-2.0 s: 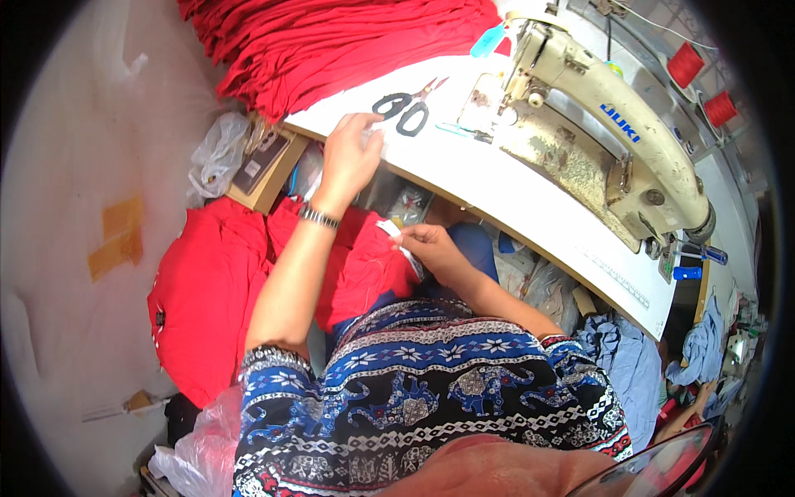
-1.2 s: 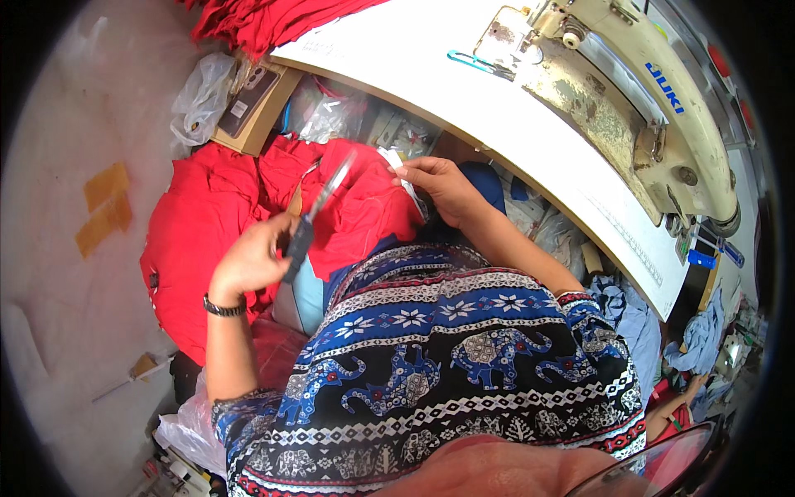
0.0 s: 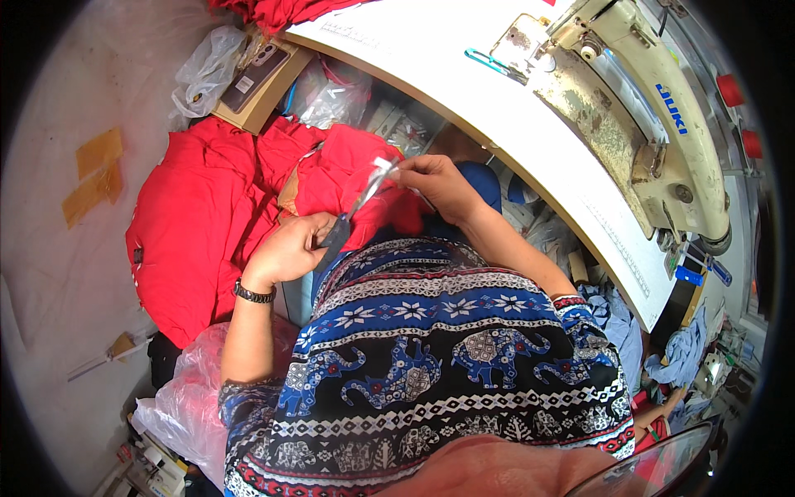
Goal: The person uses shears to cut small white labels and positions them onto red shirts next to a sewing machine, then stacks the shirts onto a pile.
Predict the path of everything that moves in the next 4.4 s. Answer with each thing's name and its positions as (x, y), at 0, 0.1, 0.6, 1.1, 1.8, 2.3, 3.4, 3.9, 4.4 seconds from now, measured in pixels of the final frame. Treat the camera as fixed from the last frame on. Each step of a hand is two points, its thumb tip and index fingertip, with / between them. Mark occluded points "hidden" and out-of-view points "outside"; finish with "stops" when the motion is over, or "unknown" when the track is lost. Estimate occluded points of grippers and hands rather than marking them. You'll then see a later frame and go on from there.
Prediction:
black-handled shears: (352, 216) (342, 201) (414, 39) (414, 32) stops
red shirt with white neck tape: (354, 186) (353, 186) (359, 192) (361, 193) (354, 198) (369, 187) (365, 223) (186, 231) (186, 231)
left hand: (339, 251)/(344, 230) (345, 236)/(349, 215) (400, 55)/(387, 43) (386, 185)/(375, 173) (386, 190)/(389, 174) (377, 227)/(362, 166) (200, 293)/(196, 278) (309, 274)/(314, 253) (188, 205)/(190, 204)
right hand: (396, 177)/(389, 179) (400, 169)/(391, 170) (412, 200)/(413, 165) (411, 181)/(411, 162) (403, 191)/(403, 184) (420, 192)/(419, 168) (480, 156)/(484, 156) (432, 220)/(433, 203) (468, 206)/(467, 193)

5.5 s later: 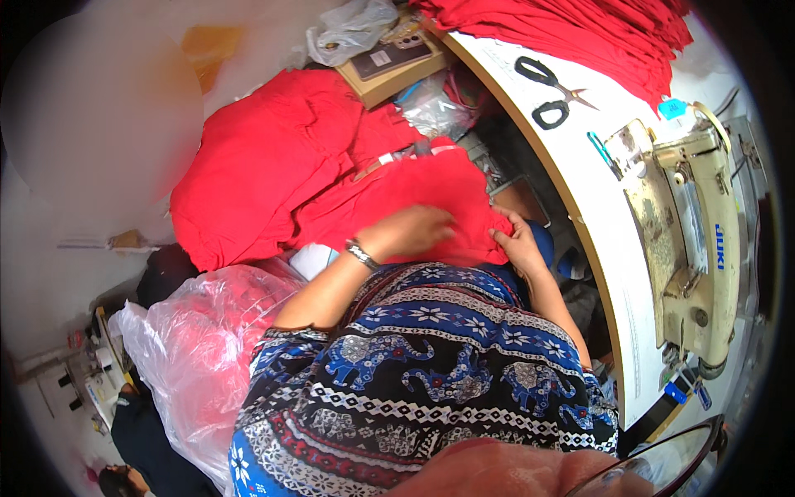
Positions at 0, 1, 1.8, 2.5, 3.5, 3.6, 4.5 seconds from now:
red shirt with white neck tape: (422, 205) (425, 188) (432, 228) (400, 197) (433, 212) (439, 211) (446, 205)
left hand: (448, 234)/(450, 226) (452, 229)/(449, 220) (463, 191)/(464, 175) (456, 227)/(456, 210) (419, 214)/(418, 208) (399, 214)/(401, 206) (460, 213)/(461, 201)
right hand: (490, 227)/(492, 205) (471, 239)/(472, 229) (470, 239)/(471, 226) (464, 234)/(467, 228) (472, 241)/(465, 231) (492, 234)/(487, 224) (477, 223)/(474, 218)

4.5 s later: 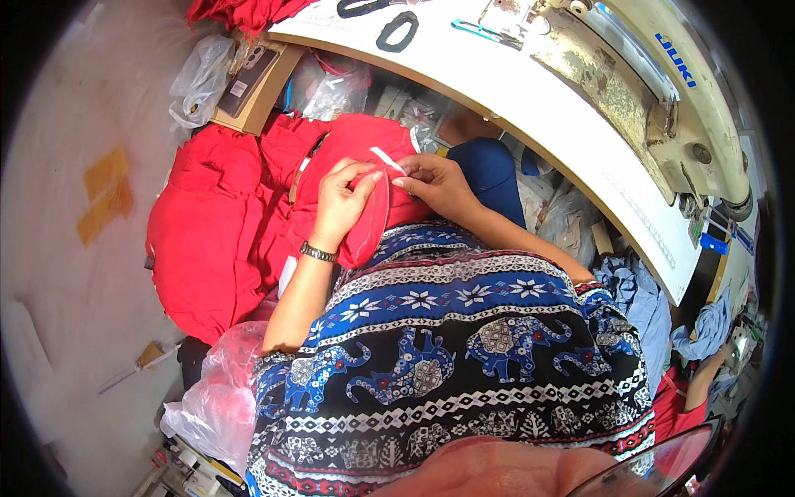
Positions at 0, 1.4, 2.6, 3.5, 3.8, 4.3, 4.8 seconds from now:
left hand: (379, 180)/(374, 168) (370, 200)/(368, 189) (343, 178)/(336, 171) (382, 179)/(379, 165) (383, 176)/(382, 164) (378, 164)/(374, 156) (382, 170)/(379, 141)
right hand: (400, 180)/(396, 175) (387, 185)/(380, 180) (397, 186)/(394, 163) (389, 212)/(376, 140) (381, 183)/(367, 158) (390, 173)/(389, 163) (390, 176)/(386, 172)

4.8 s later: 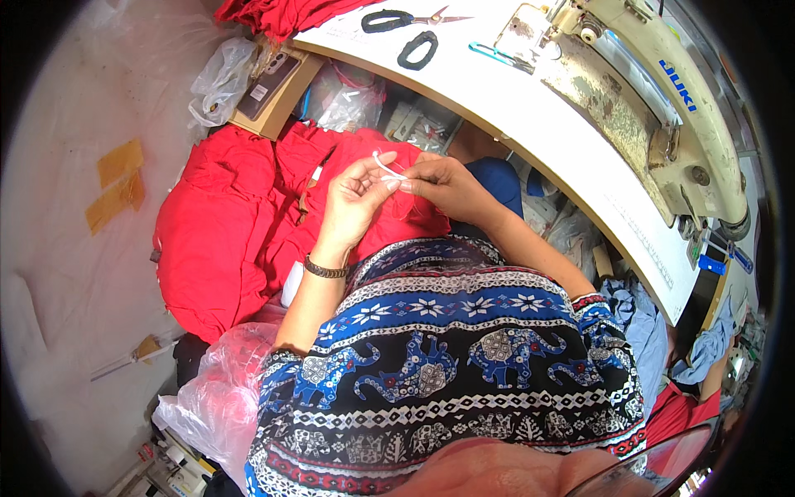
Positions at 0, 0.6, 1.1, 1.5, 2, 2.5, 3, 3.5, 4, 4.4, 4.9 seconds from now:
black-handled shears: (412, 30) (412, 30) (414, 31) (387, 52) (365, 210) (375, 214) (397, 51) (433, 22) stops
red shirt with white neck tape: (383, 196) (379, 194) (383, 195) (381, 198) (377, 195) (382, 190) (378, 202) (395, 182) (377, 180) (272, 75) (359, 226)
left hand: (395, 183)/(393, 155) (395, 174)/(396, 165) (409, 48)/(399, 19) (364, 69)/(354, 55) (344, 248)/(348, 224) (356, 244)/(359, 224) (387, 71)/(367, 64) (426, 210)/(397, 195) (282, 166)/(289, 147) (45, 214)/(41, 174) (248, 294)/(256, 279)
right hand: (402, 189)/(398, 185) (405, 184)/(406, 187) (429, 159)/(419, 162) (436, 156)/(422, 156) (416, 170)/(407, 176) (414, 183)/(411, 194) (432, 209)/(420, 187) (449, 183)/(438, 176) (468, 100)/(455, 84) unknown

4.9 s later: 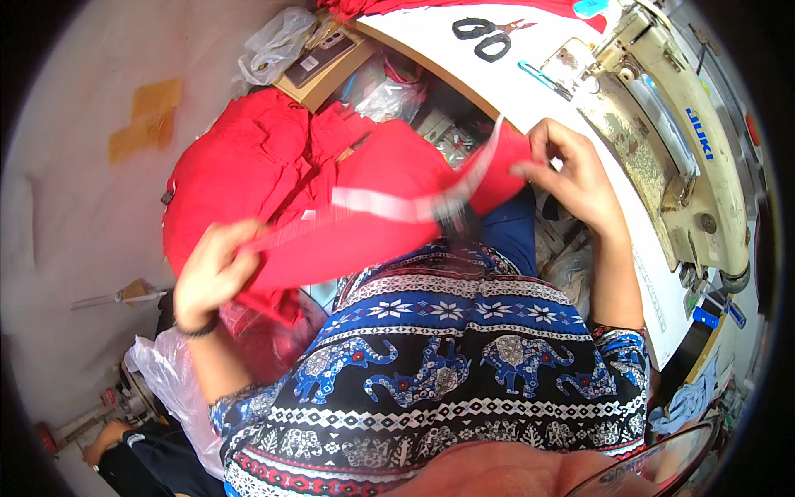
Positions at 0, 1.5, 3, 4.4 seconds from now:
red shirt with white neck tape: (373, 217) (224, 200) stops
red shirt with white neck tape: hidden (387, 212) (383, 189) (388, 183)
left hand: (251, 259)/(262, 245) (336, 168)/(340, 150) (393, 205)/(395, 180) (426, 209)/(422, 209)
right hand: (517, 171)/(535, 158) (459, 192)/(462, 163) (432, 204)/(432, 194) (453, 208)/(457, 194)

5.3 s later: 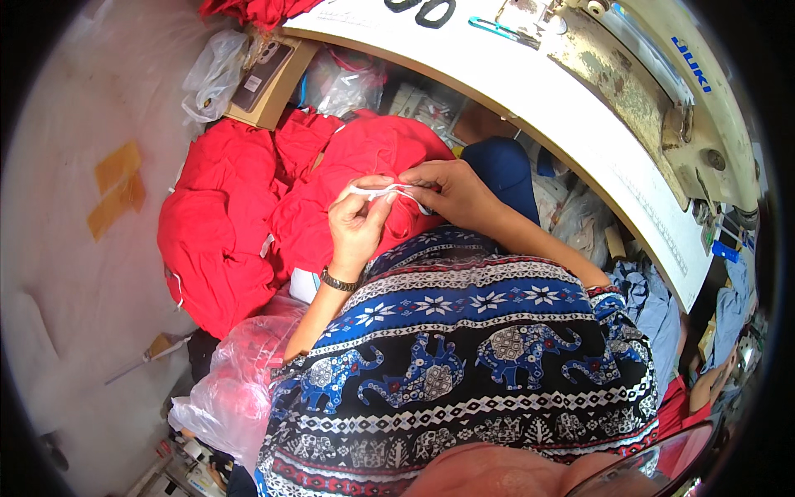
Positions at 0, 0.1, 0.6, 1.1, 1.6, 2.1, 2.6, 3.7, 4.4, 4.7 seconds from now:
left hand: (391, 197)/(390, 192) (387, 195)/(383, 191) (384, 190)/(376, 193) (391, 190)/(381, 190) (399, 197)/(390, 184) (351, 177)/(351, 175) (322, 193)/(315, 189) (416, 175)/(413, 157) (419, 167)/(415, 149) (418, 164)/(417, 146)
right hand: (410, 191)/(403, 181) (412, 192)/(402, 182) (408, 200)/(398, 186) (407, 197)/(397, 187) (412, 193)/(402, 187) (423, 186)/(417, 161) (447, 178)/(451, 160) (406, 196)/(390, 155) (423, 172)/(419, 161) (426, 167)/(423, 170)

